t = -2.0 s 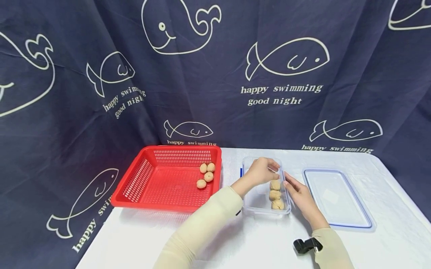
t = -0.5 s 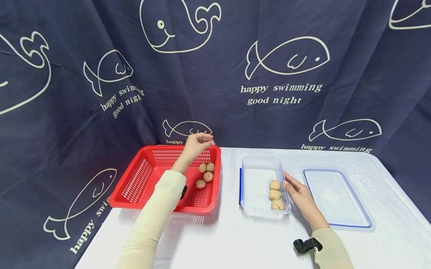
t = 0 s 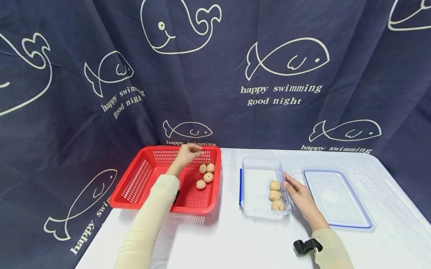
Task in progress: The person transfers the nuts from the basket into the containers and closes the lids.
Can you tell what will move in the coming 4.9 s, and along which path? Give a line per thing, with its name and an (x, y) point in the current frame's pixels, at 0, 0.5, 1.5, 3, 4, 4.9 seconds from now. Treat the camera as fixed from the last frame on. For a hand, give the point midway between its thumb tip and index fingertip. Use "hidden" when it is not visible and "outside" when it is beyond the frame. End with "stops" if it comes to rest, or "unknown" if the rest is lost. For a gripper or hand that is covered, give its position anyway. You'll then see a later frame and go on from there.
walnut: (203, 169) (203, 169) (203, 169) (208, 149) (247, 134) (266, 154)
left hand: (206, 152) (204, 162) (206, 172) (212, 150) (250, 136) (270, 157)

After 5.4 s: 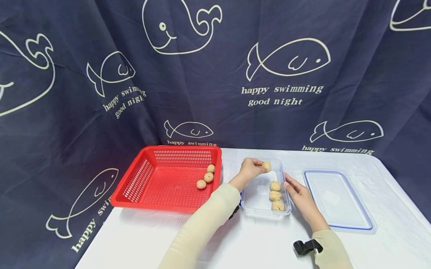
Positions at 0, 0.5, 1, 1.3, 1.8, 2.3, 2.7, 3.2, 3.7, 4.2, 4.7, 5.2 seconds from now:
walnut: (267, 167) (267, 173) (267, 176) (272, 177) stops
left hand: (271, 168) (271, 175) (270, 178) (269, 177) (272, 162) (267, 145) (253, 140) (224, 142) (207, 153) (209, 164) (214, 170) (214, 170)

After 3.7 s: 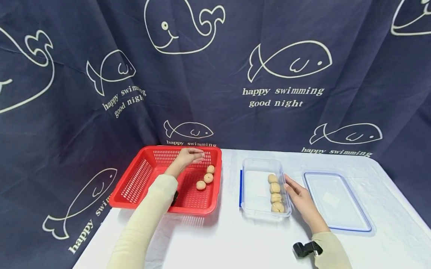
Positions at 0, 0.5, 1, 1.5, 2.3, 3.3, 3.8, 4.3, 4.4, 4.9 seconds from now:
walnut: (210, 170) (210, 170) (210, 170) (211, 169) (209, 155) (233, 140) (260, 145) (270, 156) (271, 159) (269, 171)
left hand: (207, 153) (209, 165) (214, 171) (214, 171) (213, 156) (237, 141) (263, 146) (274, 158) (274, 160) (273, 172)

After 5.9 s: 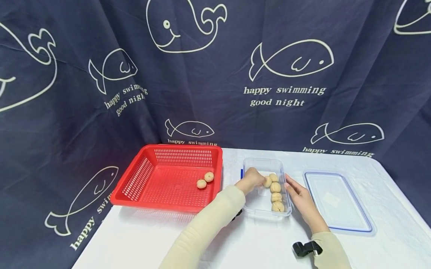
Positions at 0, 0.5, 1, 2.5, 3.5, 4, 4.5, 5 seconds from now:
walnut: (209, 176) (209, 176) (209, 176) (209, 176) (209, 175) (208, 169) (211, 158) (224, 152)
left hand: (268, 181) (270, 170) (272, 157) (210, 166) (214, 176) (213, 169) (215, 158) (229, 152)

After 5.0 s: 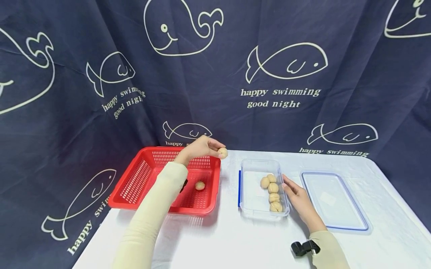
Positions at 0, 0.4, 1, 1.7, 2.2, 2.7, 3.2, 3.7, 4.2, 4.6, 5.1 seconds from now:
walnut: (222, 153) (240, 149) (267, 154) (275, 165) (268, 178) (265, 187) (264, 192) stops
left hand: (227, 153) (245, 149) (272, 154) (281, 164) (272, 177) (269, 186) (269, 191) (267, 182) (269, 154) (261, 144) (235, 143)

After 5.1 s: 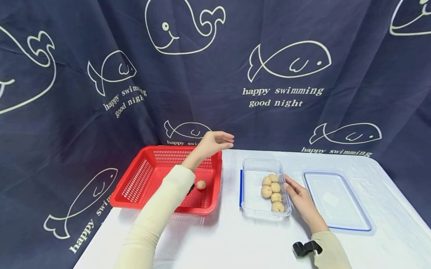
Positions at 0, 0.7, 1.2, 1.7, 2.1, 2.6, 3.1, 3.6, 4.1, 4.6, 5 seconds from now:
walnut: (201, 185) (201, 185) (201, 185) (202, 186) (204, 180) (205, 167) (212, 159) (227, 152) (247, 146) (273, 149) (276, 168)
left hand: (237, 142) (210, 164) (205, 181) (205, 186) (207, 181) (209, 168) (216, 159) (231, 153) (250, 146) (275, 150) (279, 168)

